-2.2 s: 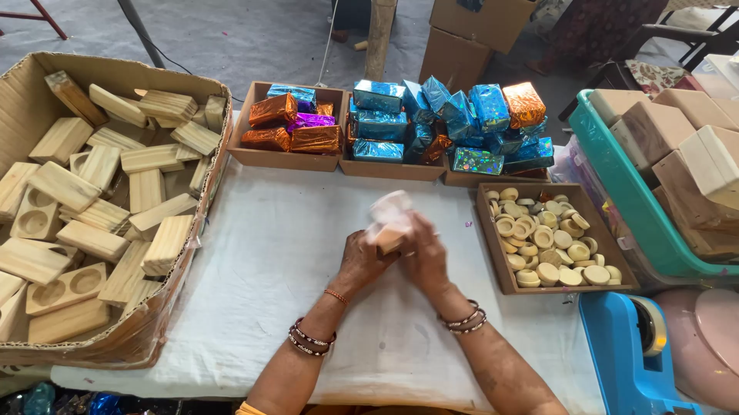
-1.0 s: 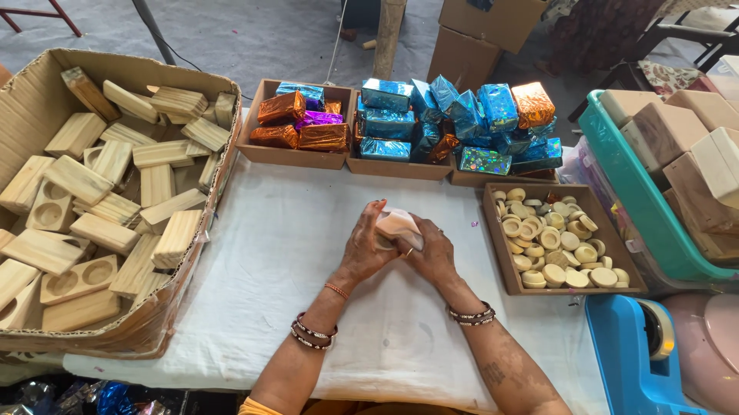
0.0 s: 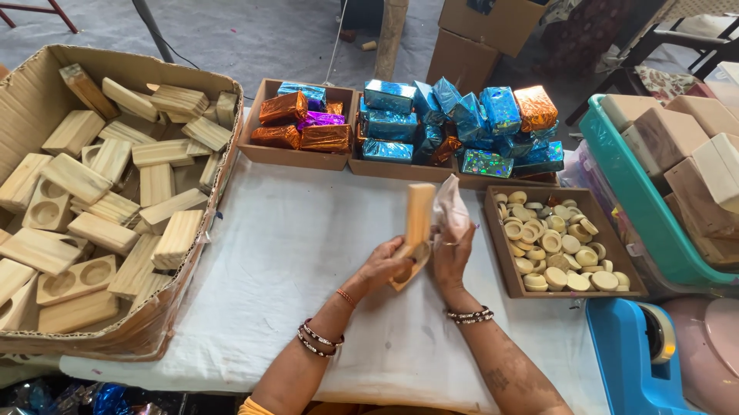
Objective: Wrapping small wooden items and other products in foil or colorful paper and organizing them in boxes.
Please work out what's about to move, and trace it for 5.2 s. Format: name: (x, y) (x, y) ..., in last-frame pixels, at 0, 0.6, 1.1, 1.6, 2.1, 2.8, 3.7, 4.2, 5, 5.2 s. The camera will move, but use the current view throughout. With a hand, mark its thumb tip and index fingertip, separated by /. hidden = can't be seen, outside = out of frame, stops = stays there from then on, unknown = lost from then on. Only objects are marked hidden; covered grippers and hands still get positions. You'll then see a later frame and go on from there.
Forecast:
wooden box with swivel lid: (415, 240) (359, 221) (380, 221) (402, 237) (392, 237) (394, 224) (390, 233) (392, 234) (403, 232) (387, 221)
pale pink cloth: (451, 211) (434, 230) (403, 219) (418, 239) (413, 242) (383, 239) (400, 254) (403, 240) (402, 261) (396, 238)
left hand: (413, 261)/(419, 240) (359, 215)/(365, 205) (387, 219)/(393, 206) (401, 237)/(397, 214) (387, 228)/(392, 206) (370, 219)/(380, 205) (385, 225)/(388, 206) (384, 224)/(389, 206) (398, 234)/(402, 215) (377, 220)/(384, 204)
right hand: (441, 224)/(453, 210) (434, 266)/(418, 233) (403, 257)/(396, 223) (411, 251)/(410, 245) (420, 230)/(412, 224) (403, 264)/(392, 242) (401, 250)/(390, 252) (407, 244)/(402, 229) (413, 245)/(401, 240) (410, 237)/(406, 225)

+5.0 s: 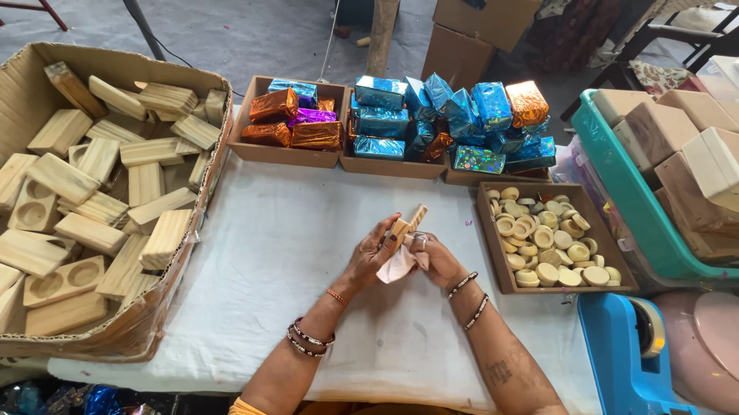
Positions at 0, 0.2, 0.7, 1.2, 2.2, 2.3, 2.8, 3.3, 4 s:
wooden box with swivel lid: (400, 234) (384, 222) (385, 227) (374, 225) (393, 238) (386, 235) (390, 226) (376, 231) (398, 231)
pale pink cloth: (400, 263) (393, 239) (390, 250) (391, 232) (410, 250) (407, 240) (390, 255) (399, 236) (407, 247)
left hand: (395, 236)/(399, 216) (373, 222)/(380, 205) (378, 222)/(378, 202) (366, 219)/(371, 201) (395, 235)/(395, 214) (382, 226)/(387, 207) (385, 225)/(389, 207) (367, 219)/(375, 202) (394, 234)/(394, 210)
right hand: (410, 246)/(398, 241) (407, 238)/(402, 226) (391, 268)/(383, 251) (406, 236)/(398, 233) (413, 245)/(401, 242) (412, 242)/(397, 228) (385, 268)/(384, 255) (404, 242)/(394, 239) (403, 246)/(395, 240)

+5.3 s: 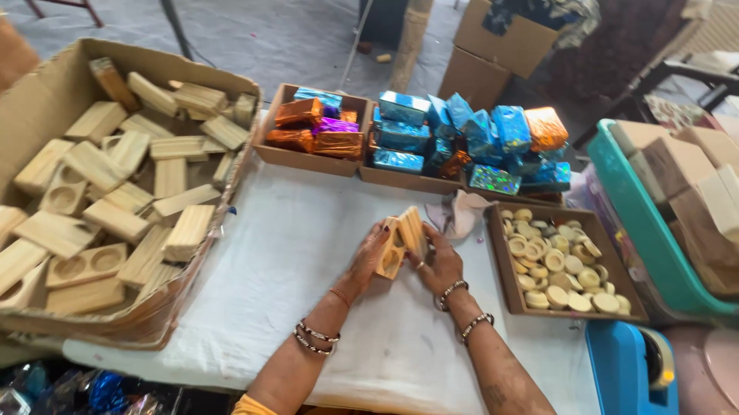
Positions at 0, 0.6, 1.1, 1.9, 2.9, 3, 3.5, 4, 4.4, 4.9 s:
wooden box with swivel lid: (396, 244) (398, 259) (398, 262) (399, 261) (400, 261) (400, 260) (411, 244) (394, 247) (390, 257) (393, 259)
small round wooden cup: hidden hidden hidden hidden hidden hidden (416, 284) (402, 276) (407, 261) (390, 267)
left hand: (387, 229)/(396, 220) (393, 241)/(408, 244) (395, 243)/(407, 245) (392, 242)/(410, 245) (393, 241)/(409, 244) (393, 240)/(408, 244) (409, 257)/(404, 229) (395, 243)/(388, 220) (373, 231)/(385, 227) (380, 236)/(390, 229)
right hand: (410, 255)/(425, 227) (443, 239)/(445, 226) (525, 250)/(521, 235) (522, 256)/(521, 244) (535, 249)/(532, 234) (543, 249)/(543, 236) (428, 261)/(409, 264) (409, 272)/(400, 264) (410, 263)/(412, 258) (401, 264)/(404, 262)

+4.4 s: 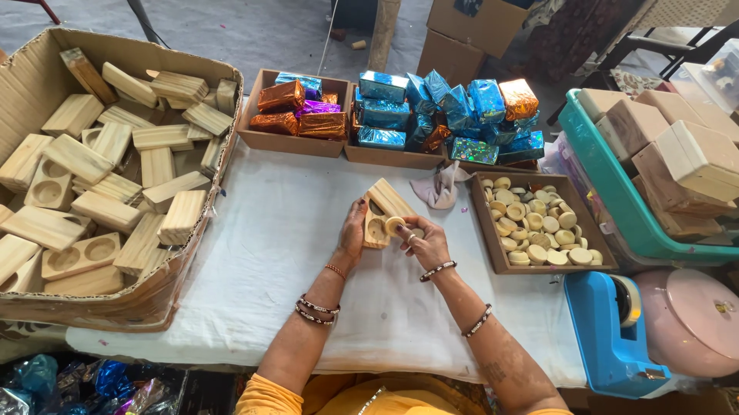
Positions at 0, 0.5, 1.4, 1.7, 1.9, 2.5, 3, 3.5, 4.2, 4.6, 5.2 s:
wooden box with swivel lid: (379, 224) (381, 226) (382, 227) (381, 226) (379, 227) (382, 228) (378, 223) (394, 225) (394, 229) (391, 228) (396, 223)
small round wooden cup: (395, 226) (379, 234) (382, 238) (382, 236) (382, 237) (382, 240) hidden hidden hidden hidden hidden
small round wooden cup: hidden hidden (401, 209) (391, 213) (385, 215) (393, 220) hidden hidden hidden hidden hidden
left hand: (361, 200)/(373, 197) (368, 205)/(377, 199) (375, 206)/(391, 209) (374, 205)/(389, 208) (373, 206)/(387, 206) (382, 208)/(393, 206) (372, 202)/(382, 193) (398, 243)/(394, 212) (390, 239)/(396, 214) (378, 247)/(358, 211) outside
right hand: (398, 226)/(399, 223) (390, 226)/(392, 225) (397, 209)/(390, 194) (397, 208)/(392, 195) (397, 226)/(383, 212) (404, 200)/(405, 175) (386, 233)/(398, 231) (418, 220)/(418, 201) (410, 222)/(408, 210) (425, 205)/(417, 207) (427, 198)/(425, 199)

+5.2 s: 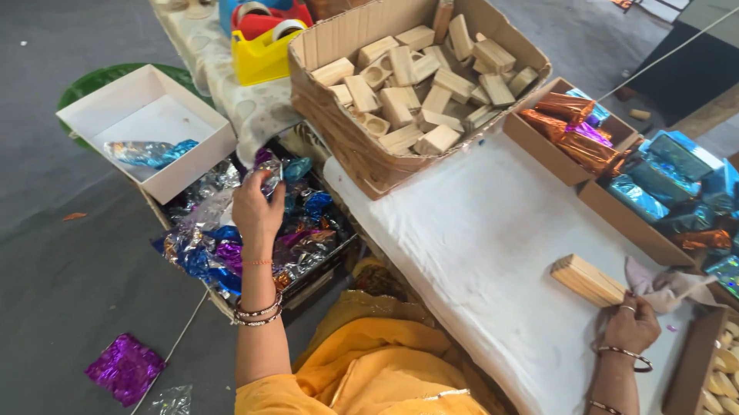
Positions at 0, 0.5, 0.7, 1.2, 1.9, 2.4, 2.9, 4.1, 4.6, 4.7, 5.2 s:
orange foil sheet: hidden hidden hidden hidden (291, 205) (300, 217) (321, 217) (435, 267) (501, 253) (505, 257) (515, 248)
crumpled silver foil sheet: (208, 219) (190, 216) (192, 221) (187, 235) (227, 193) stops
left hand: (284, 182)/(272, 170) (298, 239)/(295, 214) (295, 213)/(287, 197) (200, 207)/(191, 210) (326, 210)/(321, 213) (331, 216)/(328, 221) (350, 228)/(347, 223) (279, 203)/(265, 196) (293, 168)/(290, 161) (353, 181)/(352, 174) (524, 255)/(527, 239)
right hand: (632, 292)/(627, 291) (634, 296)/(628, 294) (637, 294)/(631, 294) (636, 297)/(630, 294) (649, 304)/(658, 298) (385, 279)/(372, 253) (361, 266)/(355, 254) (484, 271)/(467, 263) (572, 265)/(559, 255) (568, 265)/(558, 254) (559, 269)/(566, 253)

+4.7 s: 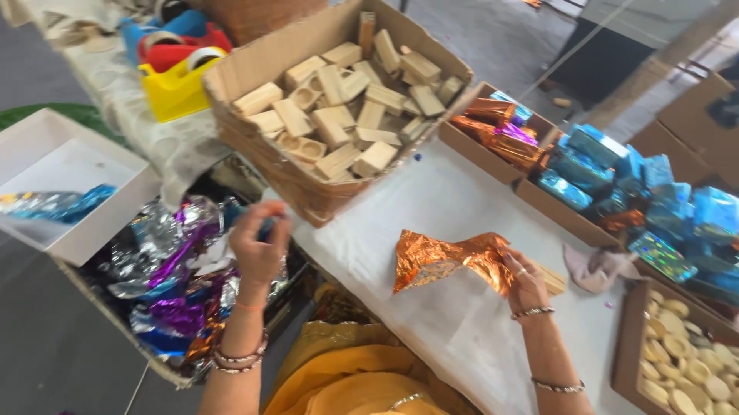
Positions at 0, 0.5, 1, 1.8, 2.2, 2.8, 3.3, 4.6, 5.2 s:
wooden box with swivel lid: (548, 280) (548, 280) (516, 268) (562, 276) (561, 280) (571, 279) (575, 292) (575, 292) (560, 269)
orange foil sheet: (453, 259) (460, 249) (448, 227) (446, 226) (456, 243) (517, 263) (475, 264) (478, 253) (486, 260)
left hand: (283, 215)/(281, 207) (469, 256)/(469, 239) (451, 243)/(447, 220) (449, 241)/(443, 218) (464, 266)/(465, 230) (498, 262)/(503, 261) (476, 238)/(473, 241) (489, 263)/(495, 253) (493, 269)/(503, 249)
right hand: (509, 258)/(499, 249) (503, 263)/(506, 246) (509, 264)/(527, 253) (548, 280)/(578, 270) (550, 285)/(582, 271) (563, 275)/(592, 268) (513, 273)/(525, 258) (478, 292)/(491, 266) (551, 280)/(579, 267)

